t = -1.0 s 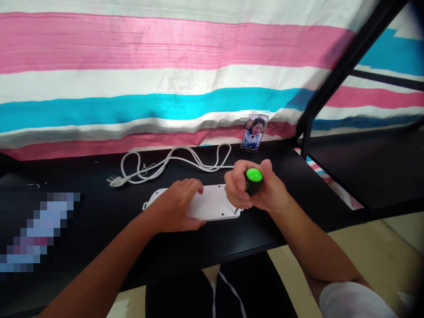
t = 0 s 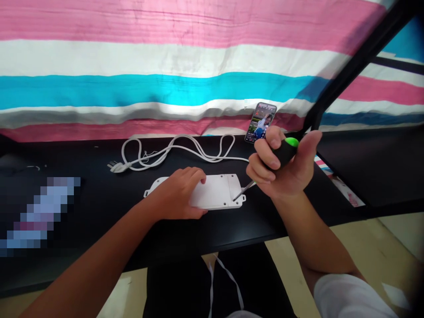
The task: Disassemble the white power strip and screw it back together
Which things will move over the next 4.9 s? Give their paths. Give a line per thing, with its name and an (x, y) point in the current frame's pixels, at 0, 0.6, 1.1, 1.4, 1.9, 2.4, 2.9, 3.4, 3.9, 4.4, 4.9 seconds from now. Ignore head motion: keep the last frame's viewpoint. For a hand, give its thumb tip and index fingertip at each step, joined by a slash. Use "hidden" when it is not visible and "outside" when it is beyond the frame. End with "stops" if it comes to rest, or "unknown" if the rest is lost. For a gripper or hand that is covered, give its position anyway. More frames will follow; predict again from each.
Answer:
green and black screwdriver: (275, 159) (253, 171) (242, 179) (243, 176) (236, 180) (239, 176) (242, 177) (236, 180) (239, 180) (236, 174) (237, 174)
right hand: (323, 126)/(277, 150) (290, 145)/(256, 159) (260, 173)/(237, 171) (262, 175)/(237, 167) (256, 169)/(229, 175) (263, 152)/(231, 172) (265, 174)/(239, 167) (254, 164)/(233, 173) (263, 147)/(230, 172) (263, 146)/(226, 165) (261, 151)/(229, 166)

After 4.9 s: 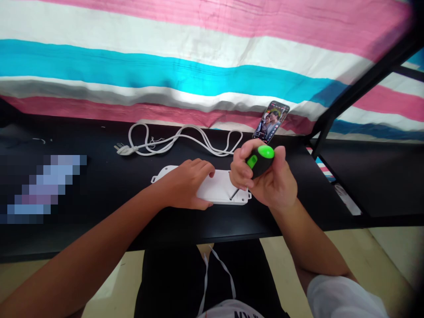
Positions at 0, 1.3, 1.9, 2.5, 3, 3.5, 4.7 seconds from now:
right hand: (286, 143)/(246, 157) (262, 169)/(252, 154) (277, 149)/(245, 152) (264, 179)/(258, 162) (271, 160)/(250, 159) (282, 148)/(252, 147) (285, 154)/(251, 155)

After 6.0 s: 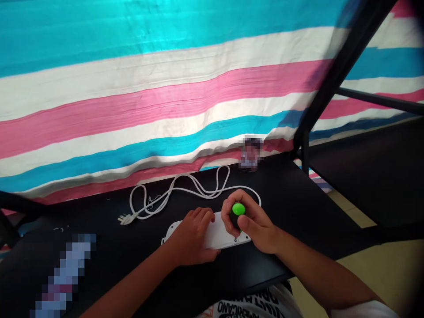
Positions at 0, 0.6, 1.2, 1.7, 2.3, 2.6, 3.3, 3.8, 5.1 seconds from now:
green and black screwdriver: (237, 216) (237, 212) (239, 213) (245, 215) (251, 217) (263, 203) (234, 199) (237, 196) (233, 197)
right hand: (239, 219)/(230, 214) (244, 208)/(225, 213) (246, 230)/(235, 210) (260, 198)/(245, 215) (265, 202)/(252, 221) (287, 194)/(268, 208) (245, 190)/(235, 194) (248, 183)/(233, 189) (235, 195)/(232, 189)

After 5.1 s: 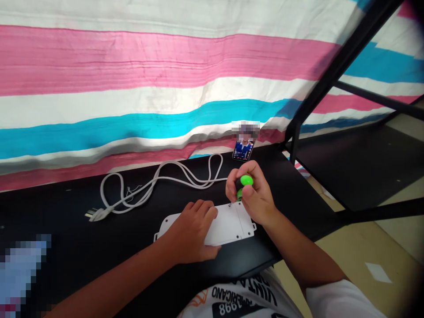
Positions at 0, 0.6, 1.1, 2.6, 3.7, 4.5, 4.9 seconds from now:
white power strip: (207, 227) (206, 227) (206, 227) (217, 217) (221, 221) (212, 233) (218, 229)
green and black screwdriver: (242, 188) (244, 187) (255, 178) (262, 209) (274, 205) (252, 196) (256, 195)
left hand: (213, 243)/(215, 222) (213, 243)/(214, 222) (213, 243)/(214, 222) (204, 234)/(213, 202) (199, 249)/(200, 216) (199, 264)/(195, 232) (207, 260)/(200, 231)
right hand: (247, 186)/(239, 180) (263, 172)/(238, 178) (274, 162)/(253, 169) (259, 225)/(245, 195) (261, 216)/(255, 193) (241, 205)/(246, 204) (248, 206)/(248, 202)

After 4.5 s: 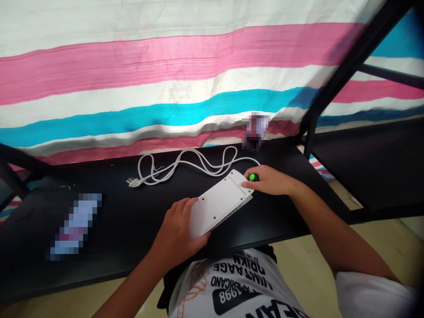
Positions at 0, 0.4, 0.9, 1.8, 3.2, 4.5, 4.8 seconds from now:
green and black screwdriver: (254, 178) (258, 179) (260, 178) (300, 115) (153, 191) (134, 199) (141, 195)
left hand: (202, 229)/(200, 202) (209, 228)/(204, 202) (209, 228)/(205, 202) (203, 231)/(193, 203) (201, 235)/(177, 204) (200, 234)/(173, 204) (199, 235)/(173, 204)
right hand: (242, 184)/(248, 186) (249, 187)/(251, 185) (253, 187)/(250, 185) (307, 54)/(306, 84) (120, 183)/(149, 185) (104, 215)/(124, 196) (111, 199)/(130, 188)

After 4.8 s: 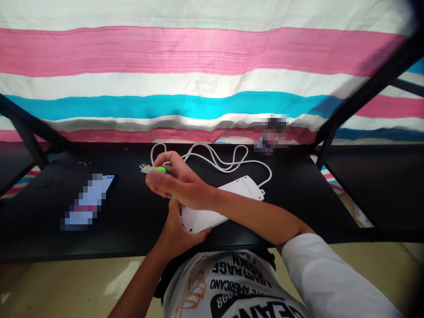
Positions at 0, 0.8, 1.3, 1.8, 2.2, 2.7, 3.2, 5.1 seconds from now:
right hand: (141, 176)/(153, 169) (143, 173)/(154, 173) (145, 179)/(154, 172) (136, 196)/(151, 176) (146, 175)/(157, 173) (143, 173)/(152, 174) (151, 161)/(150, 176) (132, 191)/(150, 177)

